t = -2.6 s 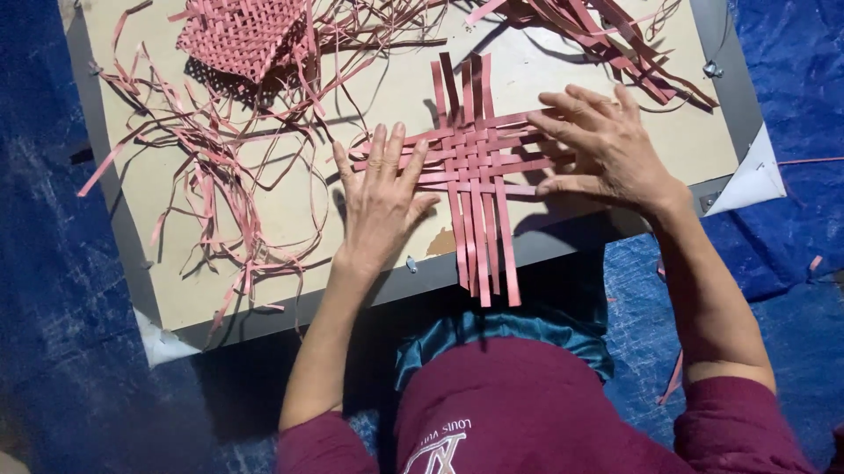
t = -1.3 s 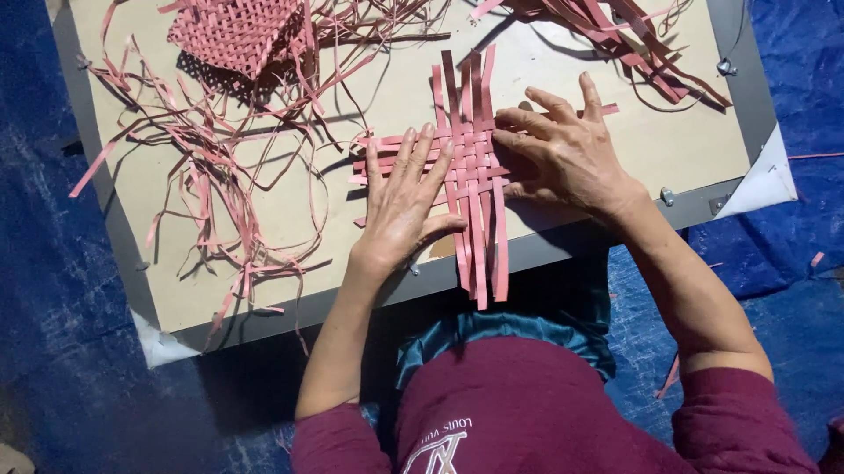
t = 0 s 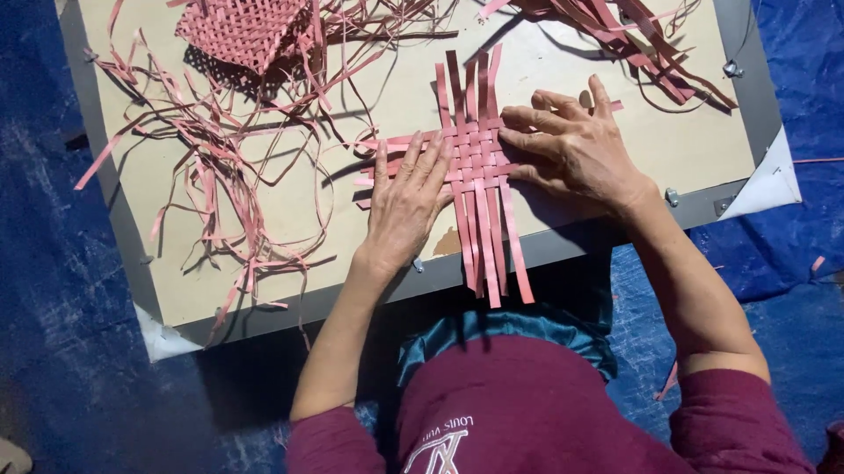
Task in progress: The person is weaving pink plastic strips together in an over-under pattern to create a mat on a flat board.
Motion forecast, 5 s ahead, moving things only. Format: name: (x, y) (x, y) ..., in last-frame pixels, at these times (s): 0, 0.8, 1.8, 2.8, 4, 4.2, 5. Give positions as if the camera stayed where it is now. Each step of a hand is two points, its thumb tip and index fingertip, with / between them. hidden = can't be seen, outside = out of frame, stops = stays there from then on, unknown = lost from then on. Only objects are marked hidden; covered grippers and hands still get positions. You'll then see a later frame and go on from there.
left hand: (453, 193)/(450, 142) (449, 194)/(450, 139) (469, 144)/(498, 97) (480, 145)/(499, 110) (447, 144)/(499, 109) (465, 145)/(499, 110) (467, 206)/(445, 145)
right hand: (510, 177)/(496, 128) (518, 172)/(510, 110) (519, 177)/(513, 151) (523, 178)/(527, 161) (495, 169)/(501, 179) (496, 173)/(500, 176) (502, 189)/(505, 126)

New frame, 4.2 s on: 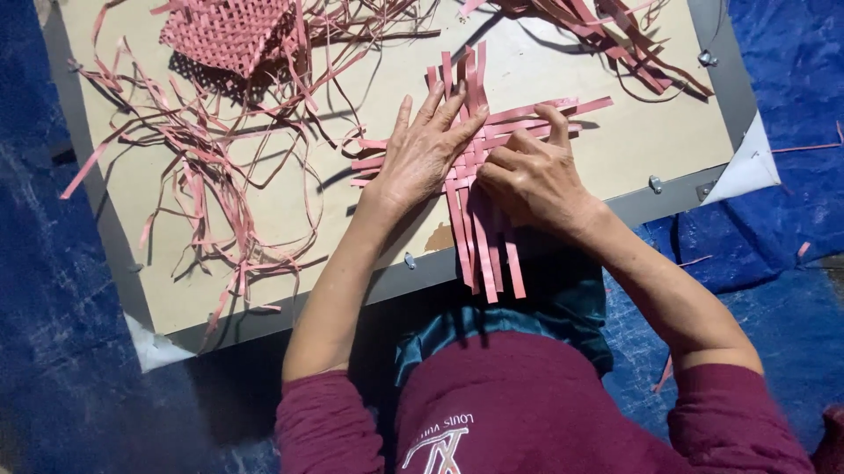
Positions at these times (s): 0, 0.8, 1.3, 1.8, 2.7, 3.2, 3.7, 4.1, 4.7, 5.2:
left hand: (452, 141)/(484, 105) (456, 200)/(433, 141) (456, 201)/(435, 144) (459, 198)/(436, 141) (446, 85)/(448, 87) (459, 99)/(452, 95) (476, 108)/(465, 98) (470, 108)/(463, 80) (472, 105)/(484, 80) (475, 170)/(481, 130)
right hand: (483, 165)/(488, 168) (490, 181)/(490, 119) stops

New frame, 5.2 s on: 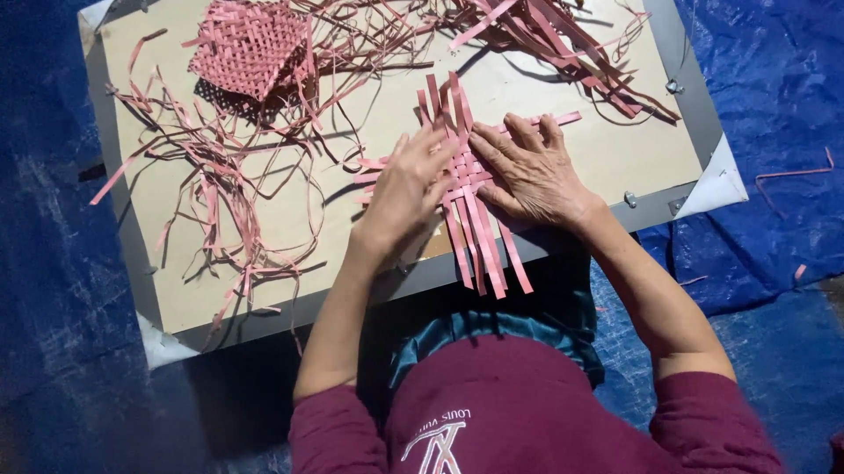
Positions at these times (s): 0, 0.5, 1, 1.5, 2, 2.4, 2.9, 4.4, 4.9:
long pink plastic strip: hidden hidden hidden hidden hidden hidden (538, 4) (521, 89) (563, 107)
left hand: (460, 181)/(465, 144) (451, 208)/(450, 163) (449, 214)/(438, 147) (455, 208)/(444, 145) (460, 204)/(447, 143) (454, 172)/(439, 136) (438, 160)/(432, 139) (371, 137)/(348, 90) (355, 116)/(361, 105)
right hand: (480, 191)/(470, 136) (479, 191)/(469, 134) (479, 190)/(469, 134) (480, 188)/(468, 135) (478, 187)/(469, 135) (529, 49)/(544, 38) (544, 14)/(542, 13) (607, 107)/(606, 110) (618, 109)/(627, 108)

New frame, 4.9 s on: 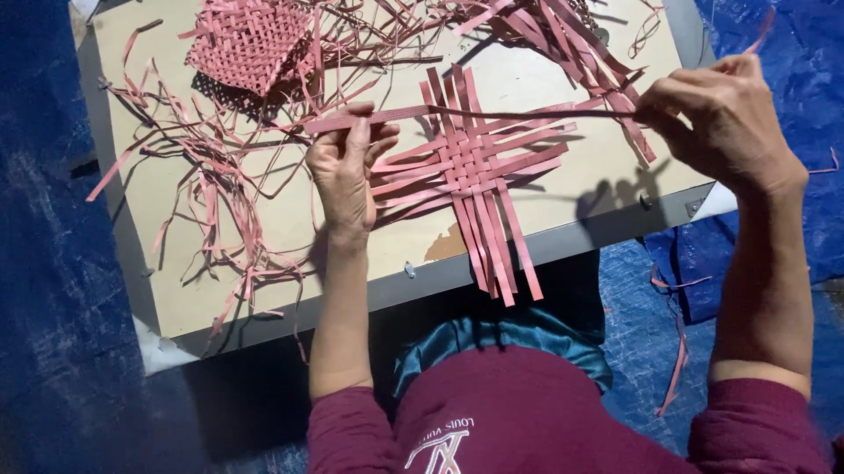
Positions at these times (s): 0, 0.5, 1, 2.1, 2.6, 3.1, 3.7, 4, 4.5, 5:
long pink plastic strip: (580, 115) (577, 69) (603, 112) (635, 120) (631, 140) (618, 96) (614, 87) (611, 85) (624, 76) (648, 70)
left hand: (363, 123)/(369, 111) (367, 133)/(361, 132) (405, 153)/(402, 150) (417, 121)/(419, 112) (414, 111)/(433, 116) (416, 111)/(428, 119) (416, 130)/(417, 105) (443, 122)/(451, 100) (443, 117)/(448, 94) (463, 104)/(454, 78)
right hand: (635, 115)/(644, 115) (636, 78)/(663, 37) (500, 148)/(499, 106) (528, 88)/(526, 91) (517, 94)/(516, 100) (510, 99)/(508, 107) (512, 101)/(513, 110) (514, 100)/(512, 107) (545, 81)/(543, 90) (582, 72)/(571, 86)

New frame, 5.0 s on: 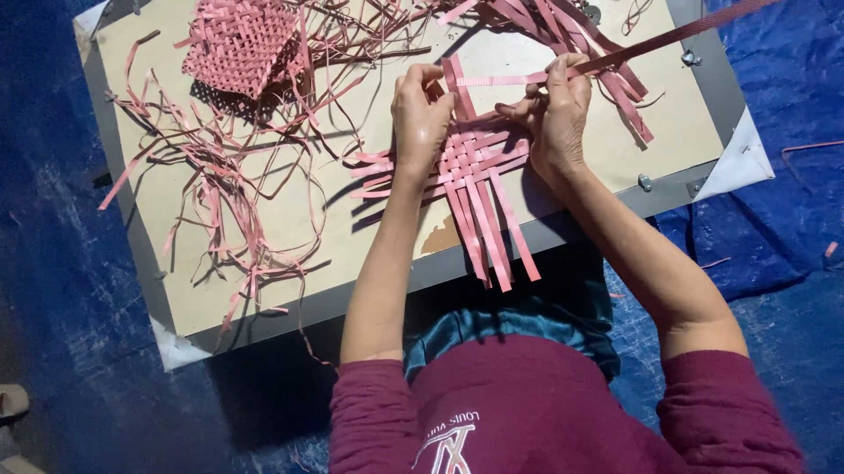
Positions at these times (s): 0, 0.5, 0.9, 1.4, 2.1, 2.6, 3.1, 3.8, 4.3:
long pink plastic strip: (633, 50) (658, 54) (642, 46) (630, 41) (636, 44) (639, 44) (663, 48) (623, 81) (615, 92)
left hand: (450, 97)/(439, 72) (457, 89)/(450, 82) (448, 92)/(455, 77) (444, 93)/(454, 81) (452, 97)/(463, 74) (450, 102)/(459, 83) (449, 100)/(460, 84) (443, 82)/(447, 93) (419, 121)/(437, 92)
right hand: (564, 57)/(555, 71) (562, 58)/(556, 60) (557, 60)/(550, 56) (558, 51)/(541, 58) (551, 55)/(543, 59) (551, 56)/(540, 58) (545, 60)/(543, 61) (500, 88)/(485, 77) (511, 76)/(499, 72)

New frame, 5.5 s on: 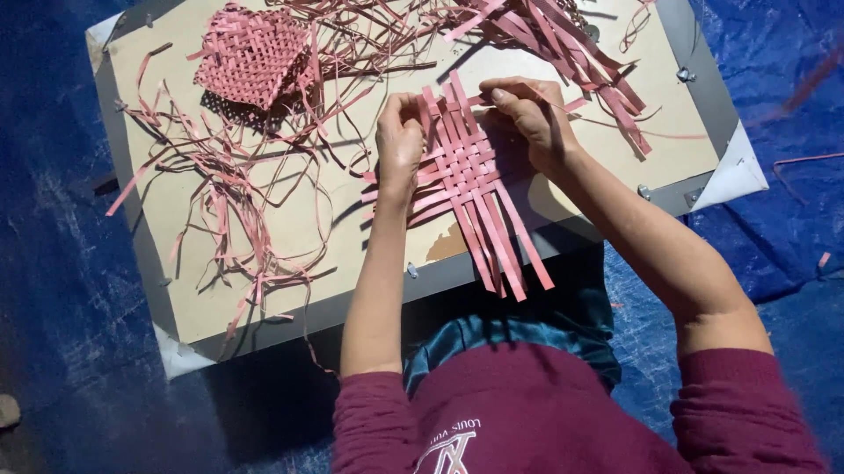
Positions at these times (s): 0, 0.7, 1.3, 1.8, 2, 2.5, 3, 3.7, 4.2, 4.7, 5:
long pink plastic strip: (561, 145) (572, 179) (577, 176) (535, 164) (528, 219) (529, 204) (590, 82) stops
left hand: (410, 132)/(424, 104) (418, 111)/(404, 89) (472, 175)/(435, 138) (472, 173)/(435, 145) (471, 176)/(434, 144) (469, 173)/(462, 136) (470, 170)/(462, 134) (476, 211)/(462, 139) (476, 212)/(485, 126) (444, 195)/(479, 125) (479, 209)/(474, 121)
right hand: (492, 93)/(480, 85) (486, 104)/(477, 102) (492, 111)/(481, 113) (485, 114)/(485, 124) (499, 121)/(481, 121) (496, 124)/(483, 123) (543, 122)/(560, 90) (489, 191)/(490, 185) (510, 212)/(509, 186) (499, 209)/(498, 189) (514, 190)/(514, 175)

